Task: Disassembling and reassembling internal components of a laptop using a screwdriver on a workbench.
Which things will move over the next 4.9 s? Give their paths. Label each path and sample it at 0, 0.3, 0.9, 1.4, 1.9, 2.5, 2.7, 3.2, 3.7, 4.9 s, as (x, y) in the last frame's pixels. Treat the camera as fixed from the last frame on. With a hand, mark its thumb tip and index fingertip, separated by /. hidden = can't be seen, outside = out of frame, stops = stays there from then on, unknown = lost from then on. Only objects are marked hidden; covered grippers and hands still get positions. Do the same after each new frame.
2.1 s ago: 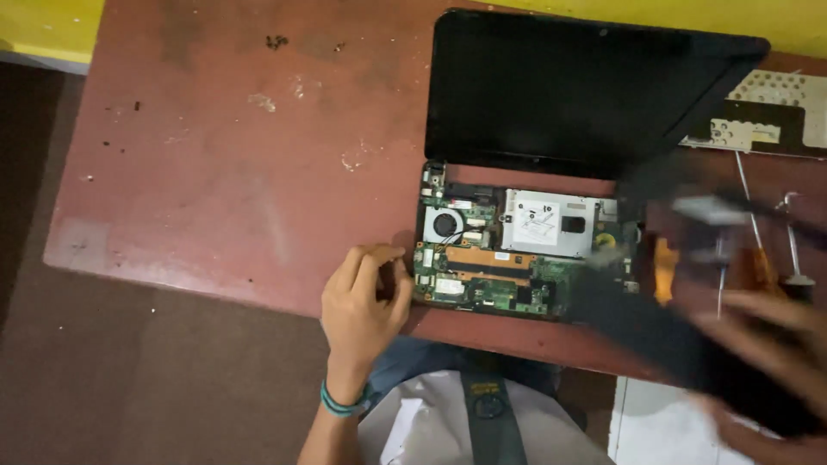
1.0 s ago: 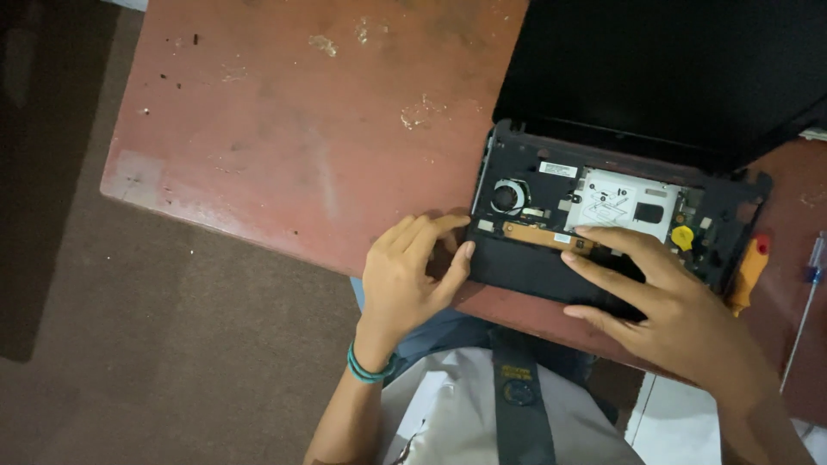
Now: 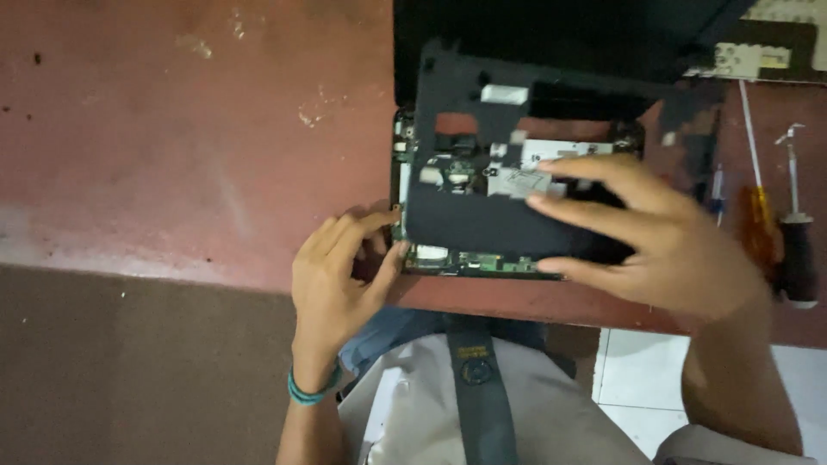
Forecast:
black laptop palm-rest cover: (558, 165) (520, 205) (524, 199) (522, 201) (520, 199) stops
left hand: (407, 241)/(399, 222) (377, 233)/(383, 218) (392, 241)/(386, 215) (395, 240)/(385, 222) (410, 261)/(385, 223) (413, 257)/(393, 227) (440, 276)/(393, 216) (406, 137)/(386, 100) (405, 127)/(392, 98) (404, 139)/(399, 102)
right hand: (555, 272)/(533, 202) (512, 287)/(488, 239) (509, 284)/(489, 231) (506, 286)/(487, 239) (507, 292)/(487, 238) (499, 287)/(486, 234) (503, 289)/(487, 230) (501, 290)/(488, 235) (477, 260)/(486, 179) (467, 216)/(489, 199)

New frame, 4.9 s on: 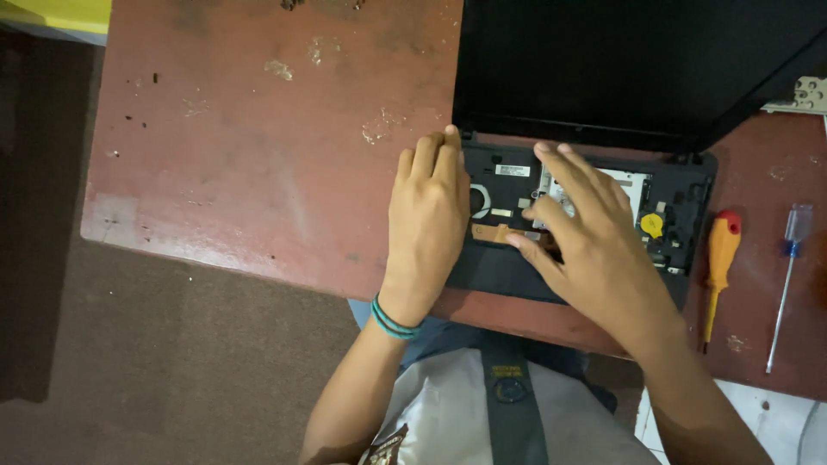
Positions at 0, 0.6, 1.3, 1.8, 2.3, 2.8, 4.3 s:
left hand: (456, 161)/(454, 126) (485, 131)/(456, 140) (482, 132)/(457, 138) (562, 198)/(571, 183) (628, 238)/(641, 165) (575, 298)/(577, 241) (497, 282)/(429, 182)
right hand: (511, 238)/(534, 223) (510, 224)/(532, 158) (612, 215)/(667, 159) (604, 221)/(665, 161) (660, 293)/(738, 238) (608, 316)/(651, 321) (550, 308)/(608, 292)

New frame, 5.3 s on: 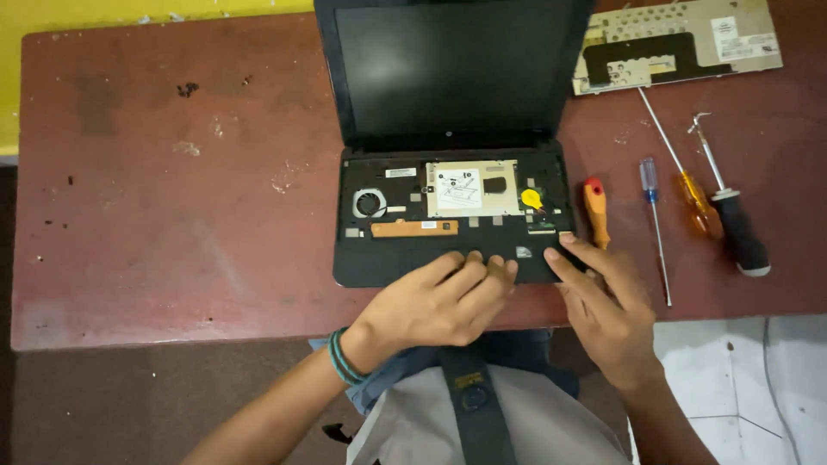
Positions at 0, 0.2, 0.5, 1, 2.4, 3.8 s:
black laptop palm-rest cover: (455, 217) (457, 207) (456, 191) (462, 196) (383, 230) (387, 218)
open black laptop: (452, 145) (455, 143) (459, 132) (458, 137) (411, 139) (425, 136)
left hand: (512, 278)/(505, 267) (514, 266)/(517, 249) (514, 224)/(522, 219) (374, 240)/(381, 209) (413, 316)/(417, 292) (454, 300)/(441, 302)
right hand: (562, 271)/(551, 254) (577, 249)/(560, 237) (566, 236)/(556, 217) (571, 233)/(573, 217) (487, 225)/(500, 189) (502, 184)/(496, 193)

